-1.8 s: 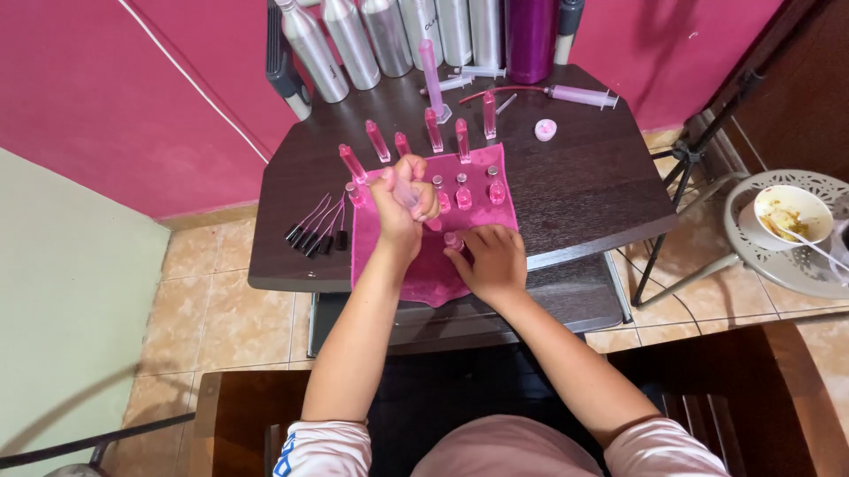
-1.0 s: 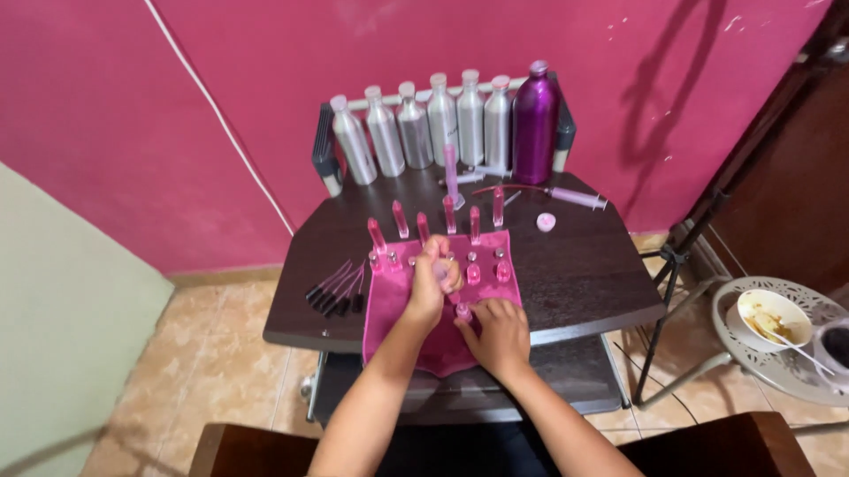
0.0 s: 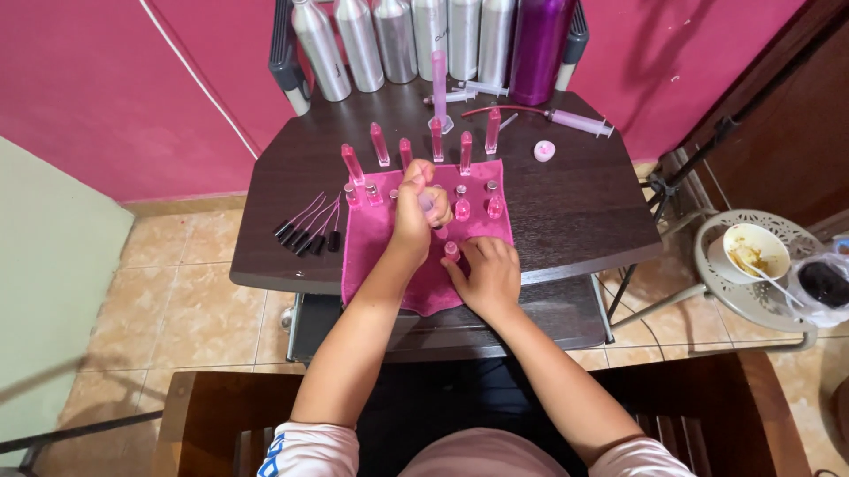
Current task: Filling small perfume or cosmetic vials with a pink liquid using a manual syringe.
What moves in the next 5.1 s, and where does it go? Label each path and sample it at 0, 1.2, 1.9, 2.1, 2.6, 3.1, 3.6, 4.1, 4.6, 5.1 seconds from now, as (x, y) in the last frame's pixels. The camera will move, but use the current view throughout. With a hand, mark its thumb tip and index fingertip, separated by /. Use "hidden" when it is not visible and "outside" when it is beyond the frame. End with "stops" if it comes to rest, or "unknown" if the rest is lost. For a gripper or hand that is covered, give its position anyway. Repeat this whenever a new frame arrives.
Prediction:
clear plastic syringe with needle: (430, 208) (423, 208) (429, 213) (431, 214) (437, 216) (443, 217) (444, 229) (450, 216) (441, 209) (438, 210)
left hand: (420, 176)/(429, 178) (413, 180)/(421, 176) (425, 188)/(425, 180) (428, 190)/(428, 181) (435, 194)/(434, 185) (435, 200)/(446, 199) (442, 220)/(452, 212) (440, 190)/(453, 190) (434, 152)/(449, 154) (437, 155)/(449, 157)
right hand: (446, 263)/(460, 251) (447, 263)/(462, 251) (447, 264)/(460, 249) (447, 263)/(461, 248) (448, 263)/(461, 247) (447, 267)/(458, 251) (445, 242)/(440, 223) (460, 224)/(436, 239) (441, 225)/(430, 244) (433, 228)/(423, 244)

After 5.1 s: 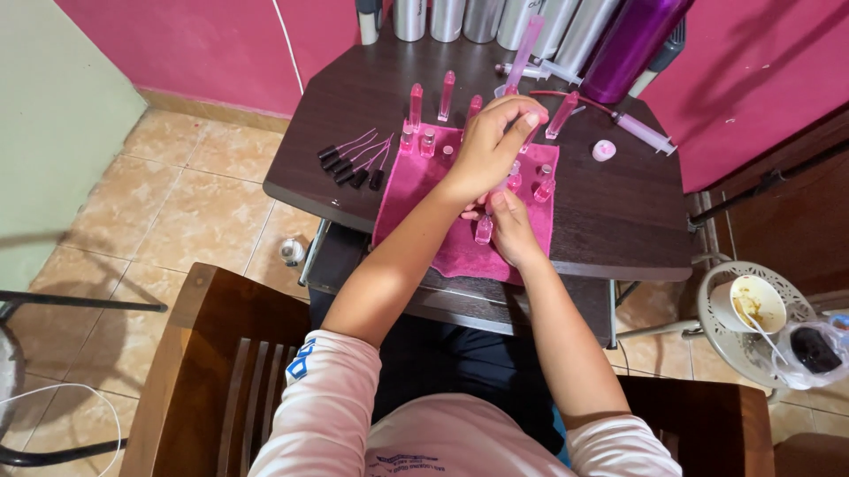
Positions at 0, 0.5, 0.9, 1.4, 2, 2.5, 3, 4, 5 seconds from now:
clear plastic syringe with needle: (509, 172) (501, 177) (505, 167) (505, 164) (509, 165) (509, 167) (497, 174) (491, 182) (474, 169)
left hand: (534, 114)/(544, 120) (531, 109)/(545, 115) (523, 111)/(536, 116) (523, 108)/(537, 112) (530, 108)/(543, 115) (527, 118)/(542, 121) (505, 137)/(517, 135) (485, 136)/(506, 182) (466, 125)/(484, 148)
right hand: (495, 190)/(477, 204) (495, 193)/(477, 202) (493, 189)/(474, 203) (495, 186)/(475, 199) (499, 187)/(479, 198) (496, 187)/(478, 198) (488, 198)/(478, 204) (476, 241)/(493, 230) (475, 242)/(492, 231)

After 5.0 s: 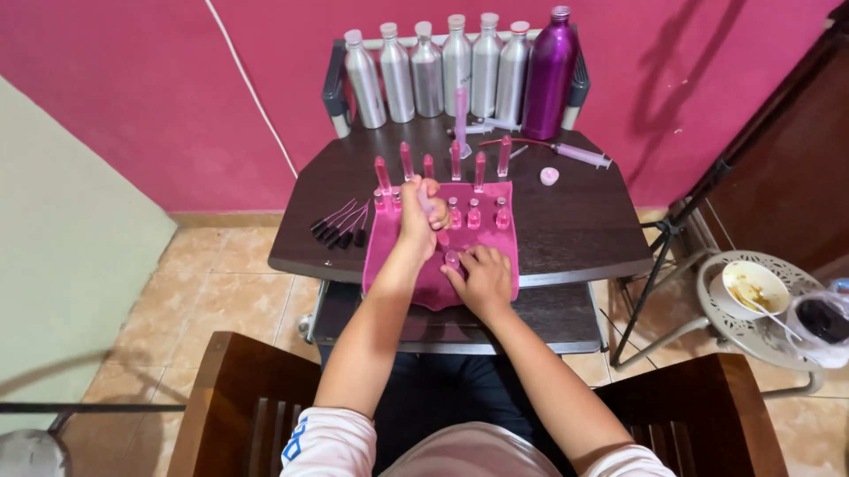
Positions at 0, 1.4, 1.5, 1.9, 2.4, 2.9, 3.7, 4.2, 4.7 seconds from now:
clear plastic syringe with needle: (428, 208) (439, 216) (438, 213) (442, 212) (439, 208) (438, 206) (440, 208) (442, 216) (446, 221)
left hand: (413, 175)/(433, 190) (425, 184)/(446, 222) (420, 183)/(441, 221) (429, 180)/(448, 216) (429, 176)/(442, 208) (431, 177)/(440, 208) (433, 180)/(440, 209) (440, 189)/(441, 210) (447, 194)/(449, 216)

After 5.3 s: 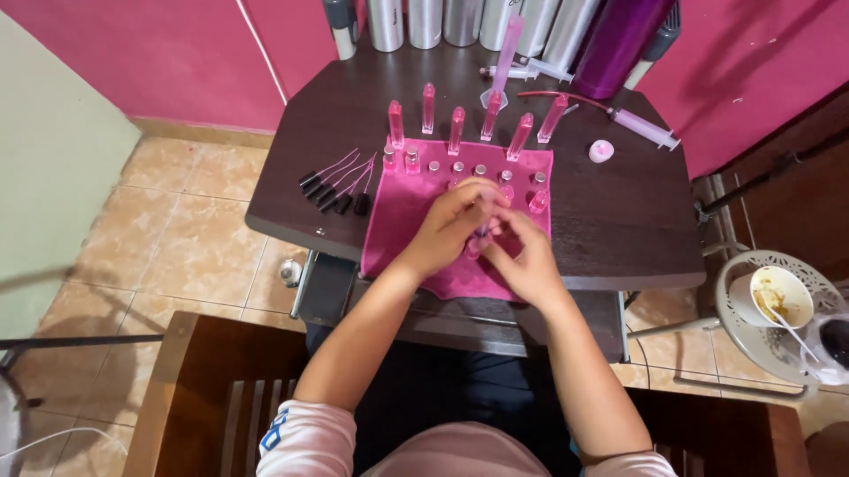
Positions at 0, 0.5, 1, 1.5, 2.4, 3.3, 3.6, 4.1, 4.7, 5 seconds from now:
clear plastic syringe with needle: (484, 216) (490, 216) hidden hidden hidden hidden hidden hidden (520, 220) (532, 224)
left hand: (489, 206)/(505, 206) (490, 198)/(505, 199) (497, 169)/(511, 181) (504, 147)/(516, 159) (537, 161)/(539, 151) (533, 156)/(536, 152) (537, 158)/(539, 154) (537, 156)/(538, 150) (461, 239)/(458, 214) (490, 263)/(483, 241)
right hand: (477, 245)/(485, 212) (466, 220)/(468, 197) (477, 217)/(475, 188) (489, 226)/(480, 192) (486, 222)/(470, 201) (498, 220)/(488, 190) (496, 222)/(484, 190) (493, 220)/(484, 187) (493, 236)/(480, 205) (497, 238)/(518, 188)

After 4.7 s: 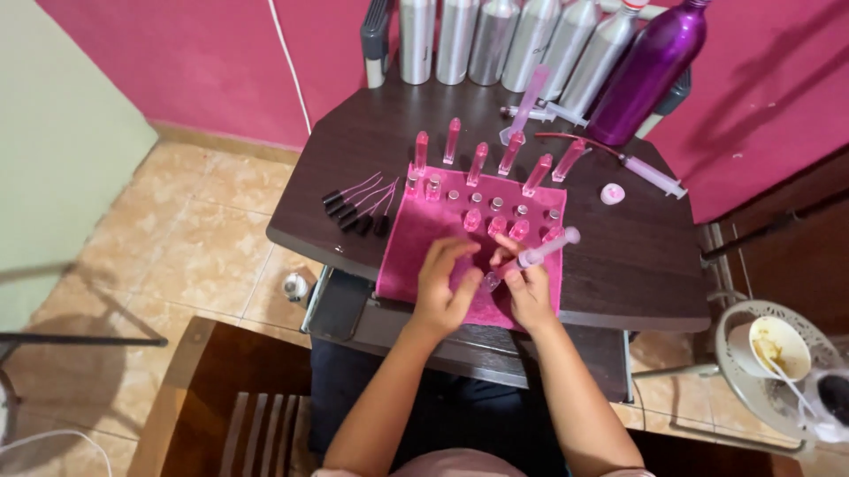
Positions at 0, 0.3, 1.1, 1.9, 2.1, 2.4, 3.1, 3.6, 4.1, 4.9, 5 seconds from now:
clear plastic syringe with needle: (535, 256) (548, 261) (574, 294) outside outside (556, 413) (590, 207) (603, 210) (590, 141) (647, 70) (630, 91)
small glass perfume vial: (491, 281) (491, 283) (488, 294) (484, 470) (469, 427) (474, 410) (507, 255) (507, 257) (507, 219) (541, 157) (542, 156)
left hand: (479, 270)/(477, 245) (502, 294)/(497, 273) (493, 304)/(497, 286) (489, 463)/outside (474, 422)/(478, 422) (483, 421)/(480, 396) (514, 262)/(513, 240) (510, 266)/(510, 243) (518, 227)/(511, 201) (544, 161)/(538, 147) (546, 163)/(540, 144)
right hand: (508, 269)/(496, 238) (513, 271)/(537, 225) (576, 296)/(558, 290) outside outside (623, 393)/(564, 427) (683, 180)/(594, 226) (677, 180)/(623, 216) (678, 92)/(603, 146) (744, 18)/(666, 78) (716, 43)/(677, 88)

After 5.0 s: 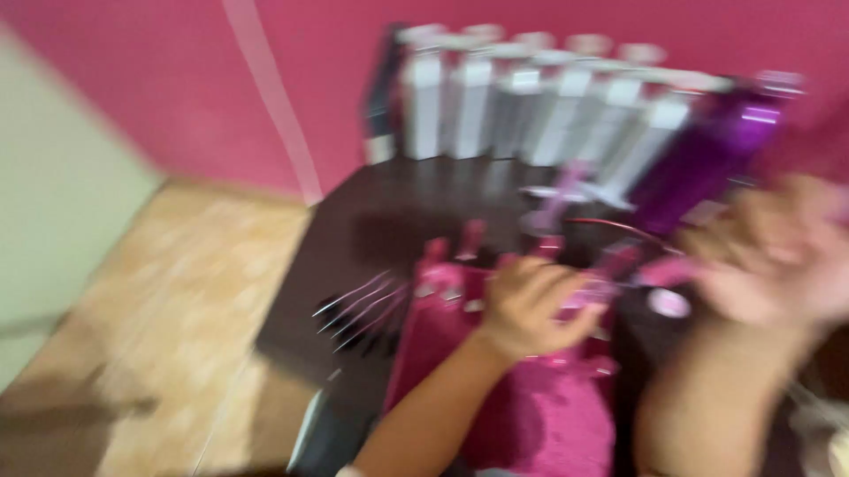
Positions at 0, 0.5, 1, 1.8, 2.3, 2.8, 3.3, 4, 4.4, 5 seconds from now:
clear plastic syringe with needle: (723, 238) (780, 235) (770, 227) (657, 194) (771, 200) (786, 201) (775, 198) (762, 217) (755, 219) (754, 228)
small glass perfume vial: (590, 294) (588, 287) (590, 283) (602, 294) (612, 306) (610, 304) (607, 304) stops
left hand: (596, 301)/(588, 278) (594, 292)/(585, 277) (596, 289)/(585, 273) (608, 306)/(602, 277) (621, 317)/(616, 291) (620, 315)/(614, 289) (616, 316)/(607, 290) stops
right hand: outside/(804, 251) outside/(835, 254) outside/(830, 228) (632, 178)/(703, 105) (760, 165)/outside (789, 159)/outside (769, 166)/(843, 140) (809, 190)/(845, 161) (799, 187)/(842, 161) (809, 197)/(825, 182)

